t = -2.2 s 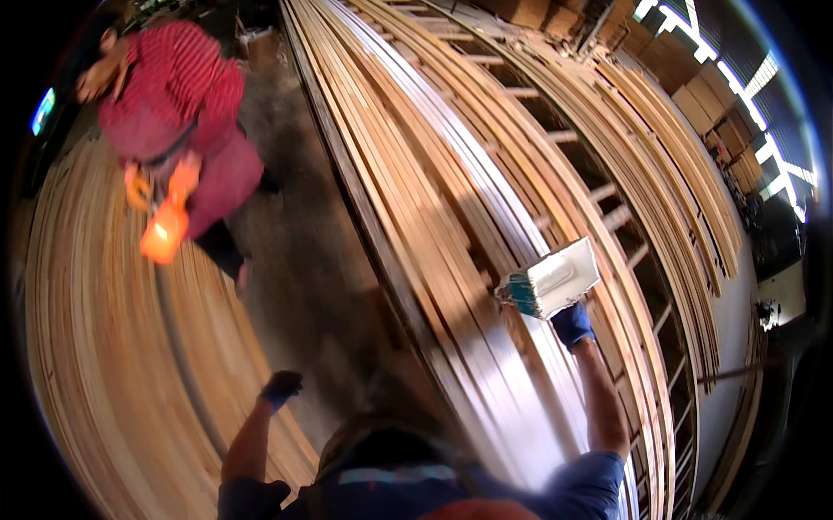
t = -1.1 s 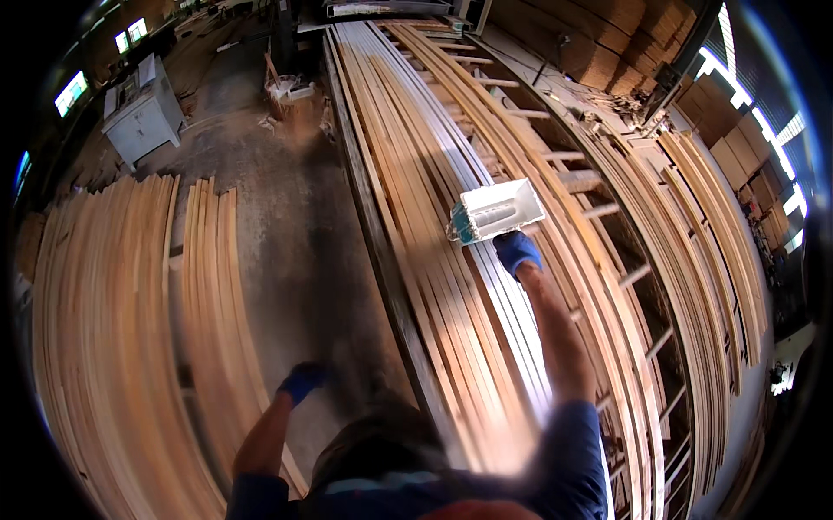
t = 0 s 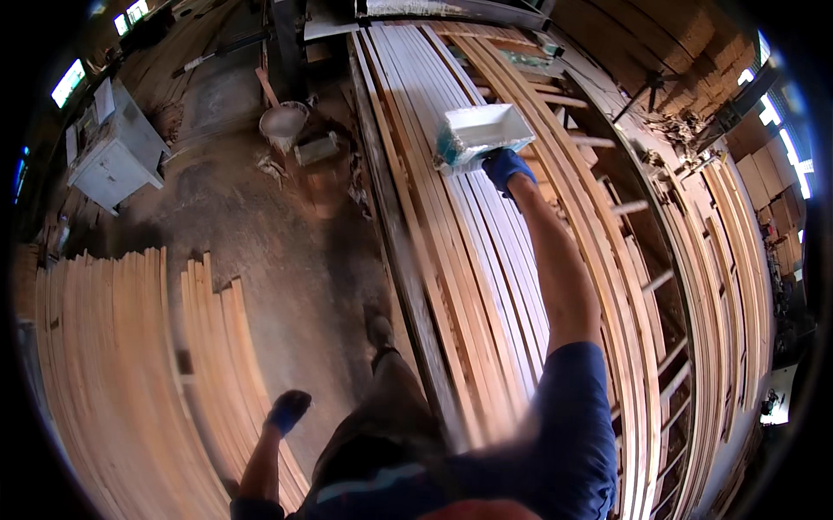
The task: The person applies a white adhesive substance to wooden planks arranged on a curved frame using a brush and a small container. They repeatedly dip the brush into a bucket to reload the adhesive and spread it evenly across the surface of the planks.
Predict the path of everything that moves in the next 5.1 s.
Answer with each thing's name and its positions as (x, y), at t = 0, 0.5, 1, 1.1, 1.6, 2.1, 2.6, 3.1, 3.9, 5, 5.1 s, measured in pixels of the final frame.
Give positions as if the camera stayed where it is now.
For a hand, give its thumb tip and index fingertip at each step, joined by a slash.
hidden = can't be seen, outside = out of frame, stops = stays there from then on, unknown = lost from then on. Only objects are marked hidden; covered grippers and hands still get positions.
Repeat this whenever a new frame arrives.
white and teal glue applicator box: (483, 135) (413, 52) (402, 80) (390, 92) (454, 167) (527, 412) outside outside outside outside outside
left hand: (308, 399)/(306, 395) (471, 315)/(482, 296) (489, 351)/(501, 329) (495, 347)/(502, 330) (503, 367)/(499, 336) outside outside outside outside outside outside
right hand: (486, 160)/(483, 153) (403, 69)/(406, 70) (414, 87)/(420, 87) (409, 96)/(412, 100) (455, 204)/(454, 199) (519, 443)/(518, 431) outside outside outside outside outside

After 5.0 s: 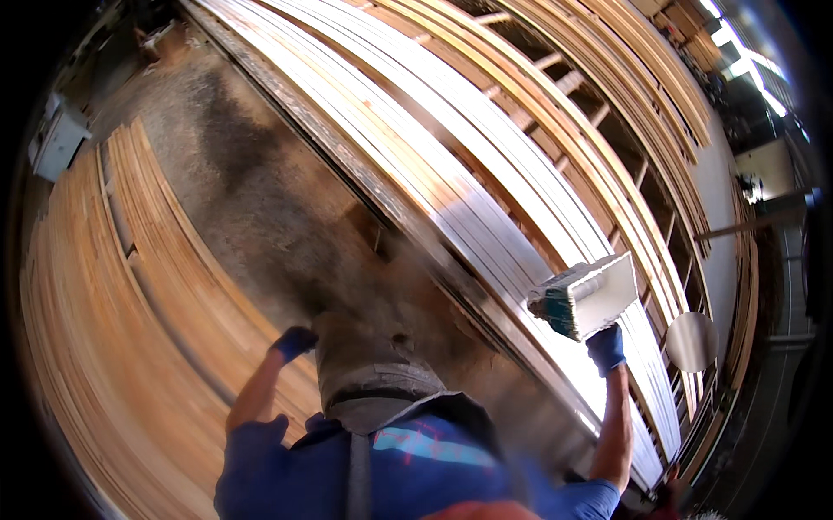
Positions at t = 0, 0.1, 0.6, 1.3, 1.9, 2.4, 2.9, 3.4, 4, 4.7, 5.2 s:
white and teal glue applicator box: (588, 296) (565, 266) (395, 19) (591, 353) outside (377, 55) (259, 2) outside (452, 283) outside outside
left hand: (316, 339)/(315, 343) (305, 335)/(310, 338) (260, 349)/(262, 346) (253, 326)/(259, 324) (166, 248)/(171, 252) (158, 211)/(164, 213) (142, 191)/(148, 189) (146, 98)/(145, 102) (168, 117)/(172, 123) (121, 119)/(122, 121) (125, 87)/(127, 92)
right hand: (586, 332)/(584, 332) (568, 295)/(569, 290) (409, 56)/(417, 59) (589, 389)/(591, 379) outside (358, 64)/(373, 61) (257, 9)/(263, 10) outside/(226, 0) (408, 329)/(469, 329) outside outside

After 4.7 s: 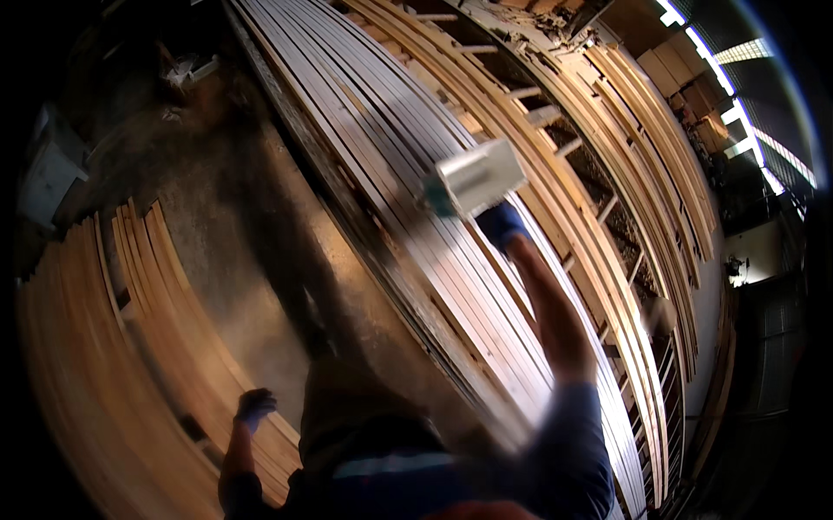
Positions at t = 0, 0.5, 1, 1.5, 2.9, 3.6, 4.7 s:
white and teal glue applicator box: (475, 179) (458, 178) (404, 66) outside (353, 86) outside (428, 146)
left hand: (266, 389)/(271, 393) (229, 318)/(234, 325) (221, 251)/(224, 261) (175, 223)/(181, 233) (185, 197)/(189, 204) (158, 202)/(161, 205) (181, 189)/(184, 196)
right hand: (456, 201)/(463, 189) (447, 198)/(453, 186) (403, 79)/(406, 79) outside (347, 97)/(357, 95) (267, 7)/(273, 0) (416, 163)/(420, 168)

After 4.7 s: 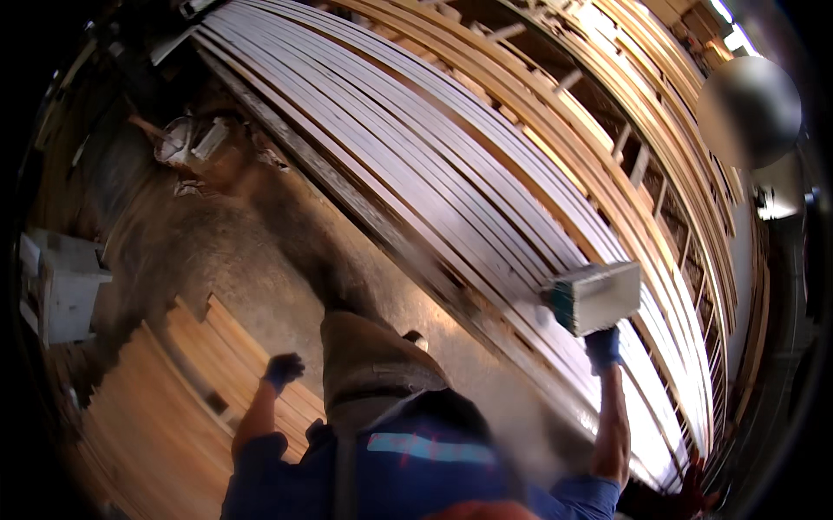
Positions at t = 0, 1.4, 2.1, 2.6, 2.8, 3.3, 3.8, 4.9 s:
white and teal glue applicator box: (594, 298) (579, 303) (561, 269) (628, 384) (583, 314) (296, 85) (209, 33) (189, 27)
left hand: (295, 354)/(301, 358) (254, 287)/(259, 290) (263, 290)/(267, 294) (266, 298)/(269, 302) (271, 291)/(274, 297) (220, 314)/(229, 319) (187, 254)/(192, 253) (156, 250)/(159, 251)
right hand: (589, 324)/(589, 322) (584, 349)/(583, 351) (549, 318)/(544, 321) (613, 394)/(614, 395) (578, 327)/(579, 323) (320, 110)/(328, 112) (205, 48)/(211, 45) (183, 45)/(190, 44)

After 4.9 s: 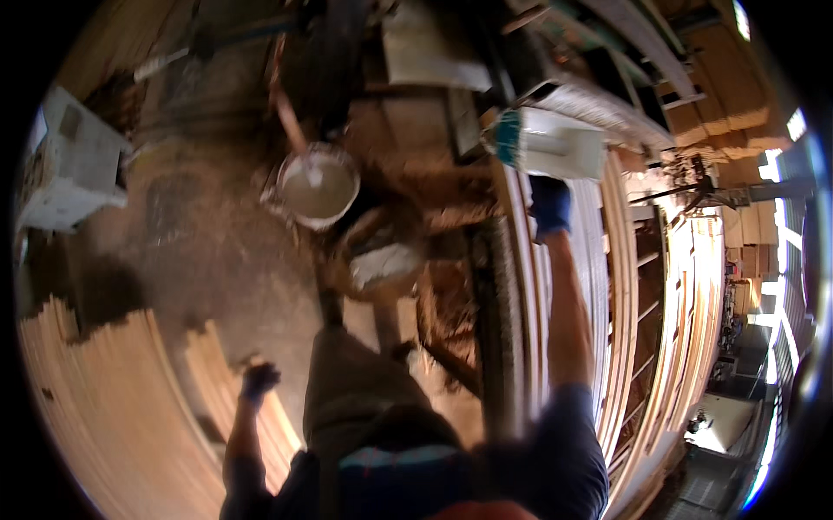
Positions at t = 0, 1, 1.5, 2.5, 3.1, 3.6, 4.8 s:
white and teal glue applicator box: (549, 143) (387, 266) (440, 298) hidden hidden hidden hidden
bunch of bare wooden planks: (621, 260) (621, 260) (621, 260) (621, 304) (642, 324) stops
bunch of glue-coated planks: (592, 266) (592, 266) (592, 266) (592, 266) (549, 326) (639, 337) (640, 330)
left hand: (270, 365)/(274, 367) (271, 375)/(271, 374) (311, 330)/(312, 333) (344, 279)/(342, 285) (445, 187)/(439, 190) (640, 277)/(637, 267) (623, 310)/(624, 299)
right hand: (529, 178)/(528, 177) (388, 294)/(390, 293) (457, 409)/(453, 393) (615, 347)/(613, 351) (588, 361)/(574, 367) (601, 359)/(595, 351) (632, 346)/(627, 345)

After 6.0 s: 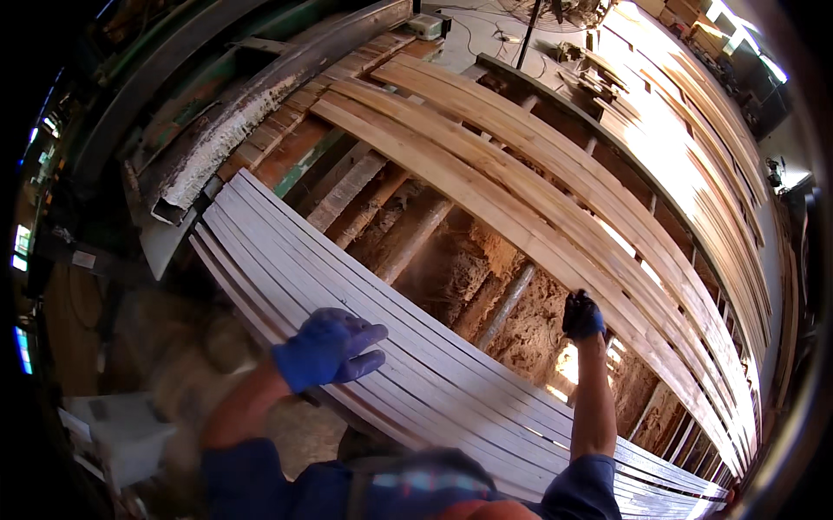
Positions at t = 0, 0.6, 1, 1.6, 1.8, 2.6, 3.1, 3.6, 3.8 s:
bunch of glue-coated planks: (547, 227) (541, 198) (603, 223) stops
bunch of glue-coated planks: (436, 341) (436, 341) (436, 341) (527, 311) (542, 314) (591, 260) (564, 290) (505, 281) (503, 252)
left hand: (377, 360)/(382, 334) (364, 354)/(367, 332) (319, 389)/(317, 369) (360, 390)/(368, 373) (416, 352)/(417, 341) (514, 194)/(516, 200) (486, 246)/(484, 266) (471, 330)/(472, 344) (416, 363)/(425, 375)
right hand: (580, 291)/(576, 293) (585, 263)/(584, 265) (588, 240)/(579, 245) (584, 296)/(575, 291) (515, 391)/(512, 391) (618, 301)/(611, 294) (593, 341)/(583, 336) (574, 374)/(569, 383) (596, 333)/(594, 336)

